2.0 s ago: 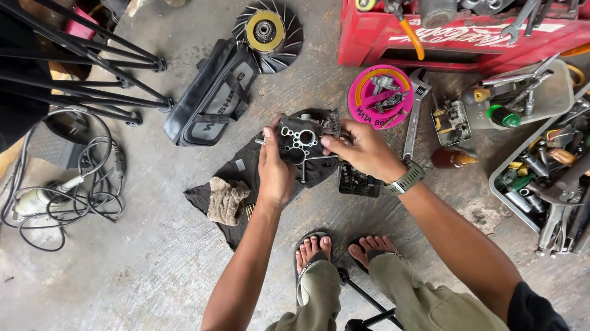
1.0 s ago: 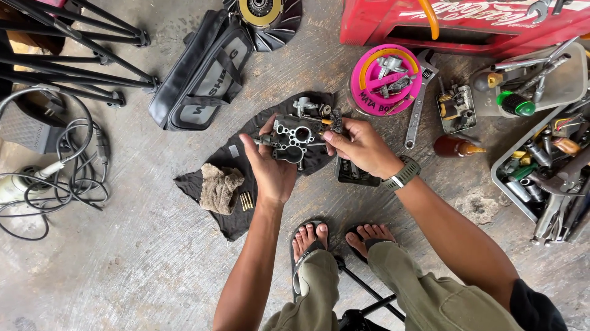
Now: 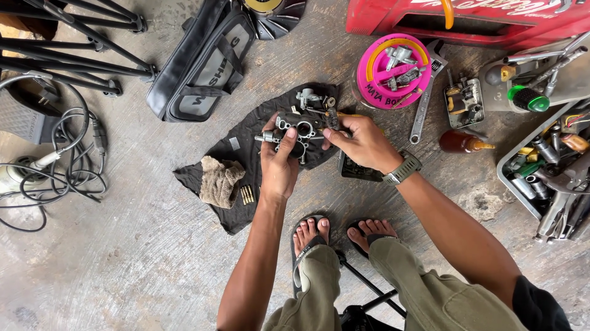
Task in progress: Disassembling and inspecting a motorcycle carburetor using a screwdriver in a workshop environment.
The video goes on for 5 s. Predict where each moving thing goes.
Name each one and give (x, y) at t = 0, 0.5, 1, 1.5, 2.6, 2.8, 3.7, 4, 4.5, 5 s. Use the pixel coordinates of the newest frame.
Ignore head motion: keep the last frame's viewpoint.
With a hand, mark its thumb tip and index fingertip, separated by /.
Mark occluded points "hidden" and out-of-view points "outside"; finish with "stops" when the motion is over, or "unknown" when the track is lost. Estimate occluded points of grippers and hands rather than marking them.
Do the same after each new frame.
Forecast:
grey metal carburetor body: (292, 135) (291, 135) (275, 135) (252, 146) (260, 148) (260, 147) (278, 151) (283, 153) (303, 161) (333, 175)
yellow and black flathead screwdriver: hidden hidden hidden (376, 131) (376, 131) (373, 130) (358, 126) (352, 124) (414, 161) (381, 168)
small dark metal spring part: (333, 119) (330, 119) (325, 118) hidden hidden (287, 126) hidden hidden hidden hidden
left hand: (292, 132)/(281, 116) (291, 132)/(281, 116) (274, 129)/(264, 119) (240, 143)/(239, 133) (237, 150)/(250, 134) (237, 147)/(250, 125) (252, 151)/(263, 127) (251, 161)/(270, 128) (309, 179)/(293, 153) (347, 195)/(336, 189)
right hand: (323, 130)/(328, 139) (323, 136)/(328, 136) (325, 134)/(327, 126) (333, 124)/(328, 111) (313, 121)/(303, 116) (335, 130)/(334, 130) (343, 133)/(336, 124) (357, 120)/(356, 116) (418, 151)/(390, 128) (350, 189)/(350, 152)

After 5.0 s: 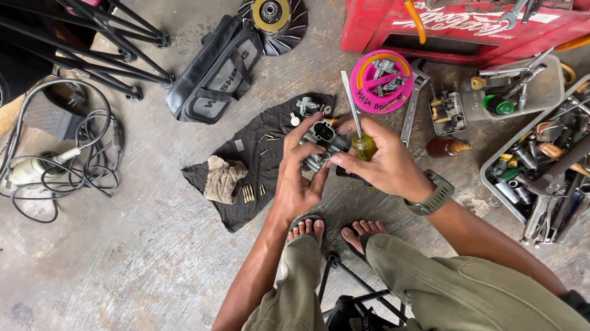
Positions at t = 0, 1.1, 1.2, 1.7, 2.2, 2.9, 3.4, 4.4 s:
grey metal carburetor body: (322, 144) (380, 114) (381, 113) (348, 123) (298, 103) (285, 104) (288, 107) (290, 111)
yellow and black flathead screwdriver: (363, 143) (410, 127) (410, 126) (380, 132) (367, 163) (367, 167) (370, 161) (371, 161)
left hand: (333, 160)/(324, 151) (369, 161)/(367, 148) (368, 160)/(364, 148) (321, 106)/(353, 97) (275, 94)/(307, 83) (259, 97)/(279, 80) (265, 103)/(280, 86) (263, 109)/(278, 101)
right hand: (337, 158)/(338, 129) (387, 138)/(402, 128) (389, 139)/(402, 129) (369, 145)/(377, 134) (362, 173)/(351, 143) (367, 179)/(354, 158) (375, 169)/(356, 153) (381, 168)/(368, 153)

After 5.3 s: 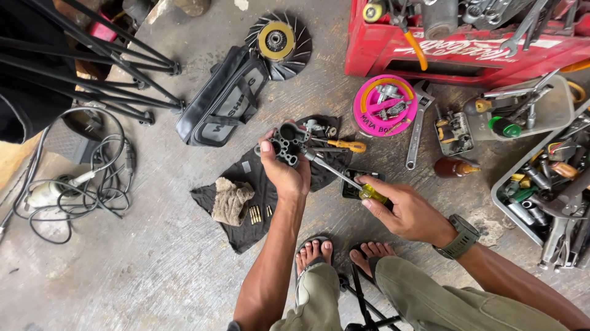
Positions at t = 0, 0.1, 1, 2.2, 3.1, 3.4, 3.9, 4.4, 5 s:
yellow and black flathead screwdriver: (371, 192) (369, 192) (373, 183) (374, 177) stops
left hand: (264, 140)/(274, 129) (264, 139)/(275, 130) (260, 148)/(274, 136) (264, 149)/(279, 140) (264, 148)/(279, 139) (265, 150)/(281, 141) (263, 150)/(279, 140) (261, 151)/(270, 140) (263, 151)/(273, 140)
right hand: (369, 204)/(357, 181) (367, 204)/(357, 181) (366, 192)/(369, 167) (369, 187)/(375, 167) (372, 183)/(378, 167) (368, 184)/(376, 160) (374, 182)/(380, 163) (368, 185)/(374, 166) (366, 187)/(377, 166)

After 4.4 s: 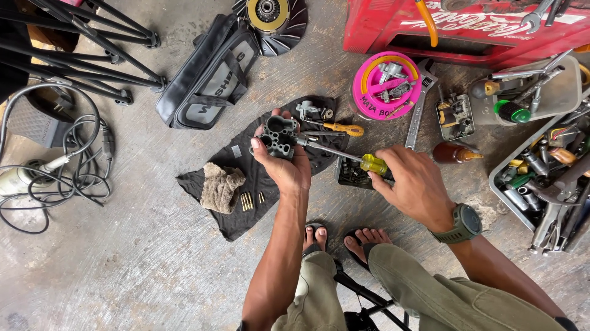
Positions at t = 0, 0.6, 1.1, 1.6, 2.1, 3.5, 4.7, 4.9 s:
grey metal carburetor body: (279, 137) (281, 136) (280, 137) (291, 139) (311, 147) (348, 168) (382, 180) (371, 167)
left hand: (253, 139)/(263, 127) (256, 139)/(266, 127) (254, 140)/(266, 128) (260, 139)/(286, 122) (286, 144)/(310, 126) (315, 158)/(353, 144) (343, 163)/(392, 161) (334, 153)/(379, 150)
right hand: (369, 177)/(377, 156) (367, 179)/(379, 156) (375, 175)/(382, 158) (392, 181)/(407, 154) (369, 176)/(390, 150) unknown

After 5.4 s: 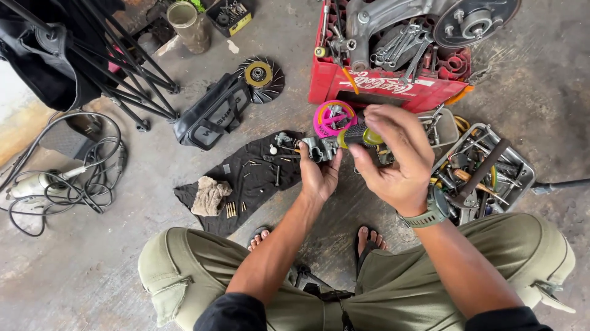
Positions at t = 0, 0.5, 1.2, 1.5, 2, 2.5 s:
yellow and black flathead screwdriver: (351, 137) (346, 132) (354, 138) (359, 144) (361, 130) (360, 129)
right hand: (353, 142)/(366, 119) (353, 139)/(361, 114) (351, 143)/(356, 119) (353, 147)/(358, 123) (366, 135)/(375, 102) (364, 136)/(376, 101)

